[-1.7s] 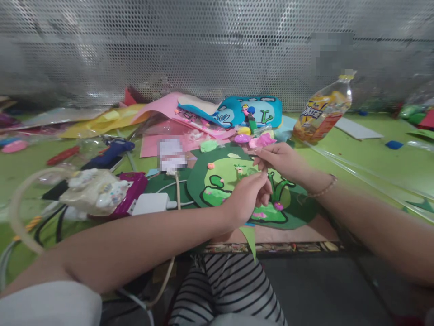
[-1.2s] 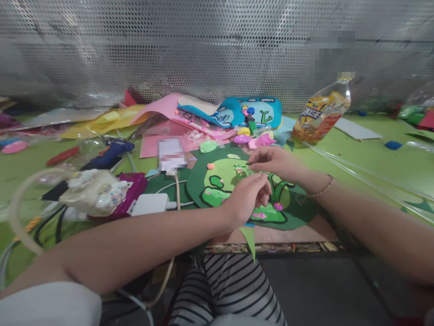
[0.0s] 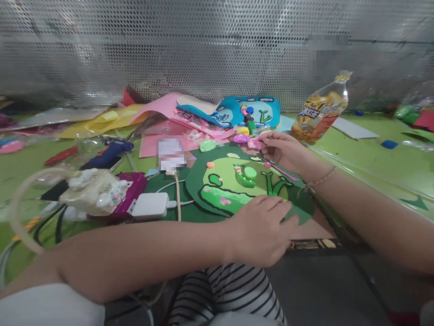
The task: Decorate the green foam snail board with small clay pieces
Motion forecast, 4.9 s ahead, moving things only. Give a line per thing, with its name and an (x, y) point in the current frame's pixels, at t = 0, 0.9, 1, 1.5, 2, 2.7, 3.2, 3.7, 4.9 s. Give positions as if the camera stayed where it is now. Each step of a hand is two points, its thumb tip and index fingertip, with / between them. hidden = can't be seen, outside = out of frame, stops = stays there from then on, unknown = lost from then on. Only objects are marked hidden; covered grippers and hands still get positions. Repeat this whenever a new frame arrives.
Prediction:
green foam snail board: (245, 185) (245, 184) (245, 184) (245, 182) (245, 181) (236, 178) stops
left hand: (292, 242)/(295, 222) (291, 239)/(288, 212) (291, 240)/(289, 211) (291, 239)/(286, 208) (297, 261)/(304, 231) (295, 253)/(287, 225) stops
right hand: (262, 142)/(264, 140) (258, 142)/(259, 149) (255, 145)/(255, 150) (254, 154)/(254, 149) (253, 155)/(253, 150) (255, 157)/(258, 154) (253, 155)/(249, 151) (251, 159)/(249, 158) (249, 161)/(250, 167)

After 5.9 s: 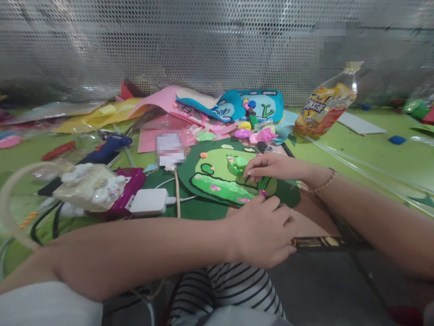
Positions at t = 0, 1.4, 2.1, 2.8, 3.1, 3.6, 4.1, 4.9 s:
left hand: (297, 250)/(289, 226) (297, 250)/(289, 226) (297, 251)/(290, 225) (297, 251)/(289, 228) (298, 251)/(289, 228) (297, 251)/(289, 229) (298, 248)/(289, 209) (298, 250)/(286, 213)
right hand: (248, 175)/(245, 180) (249, 178)/(245, 179) (249, 176)/(246, 176) (245, 177)/(244, 182) (243, 181)/(244, 186) (243, 183)/(239, 187) (251, 153)/(251, 153) (264, 150)/(261, 152)

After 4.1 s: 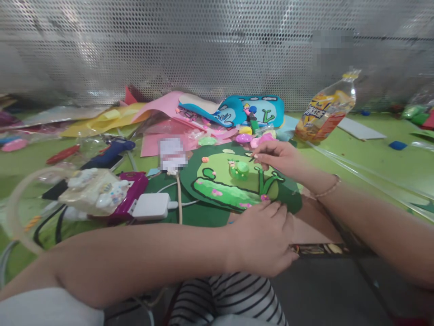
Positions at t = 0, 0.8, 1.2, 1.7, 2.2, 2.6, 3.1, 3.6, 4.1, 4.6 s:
left hand: (300, 255)/(291, 215) (301, 257)/(288, 219) (301, 257)/(287, 220) (301, 257)/(288, 221) (300, 257)/(289, 221) (302, 259)/(289, 225) stops
right hand: (252, 158)/(252, 158) (265, 154)/(262, 157) (268, 152)/(266, 152) (269, 146)/(266, 146) (255, 156)/(252, 158) (244, 146)/(244, 147) (235, 148)/(233, 151) (233, 150)/(231, 153) (238, 151)/(233, 153) (238, 152)/(232, 152)

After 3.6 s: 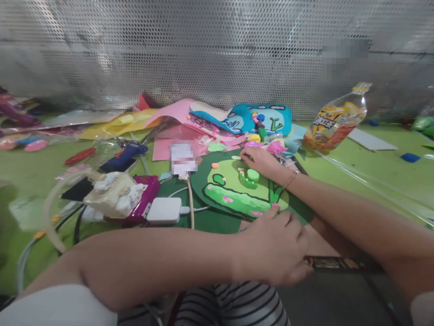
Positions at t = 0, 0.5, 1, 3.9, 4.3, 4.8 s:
left hand: (315, 270)/(301, 236) (316, 271)/(300, 236) (315, 270)/(300, 236) (339, 279)/(337, 244) (321, 303)/(328, 276) (310, 295)/(320, 269)

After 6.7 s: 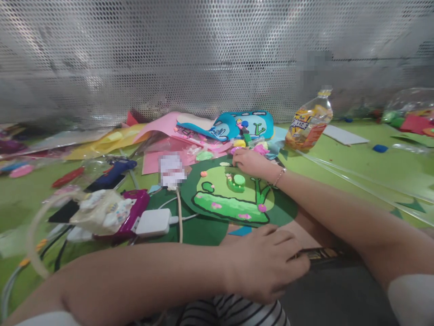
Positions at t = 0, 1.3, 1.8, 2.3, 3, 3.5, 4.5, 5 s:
right hand: (238, 163)/(235, 168) (234, 166)/(230, 167) (237, 165)/(229, 163) (235, 165)/(227, 162) (234, 165)/(223, 162) (234, 166)/(224, 162) (240, 146)/(233, 148) (232, 160)/(226, 162)

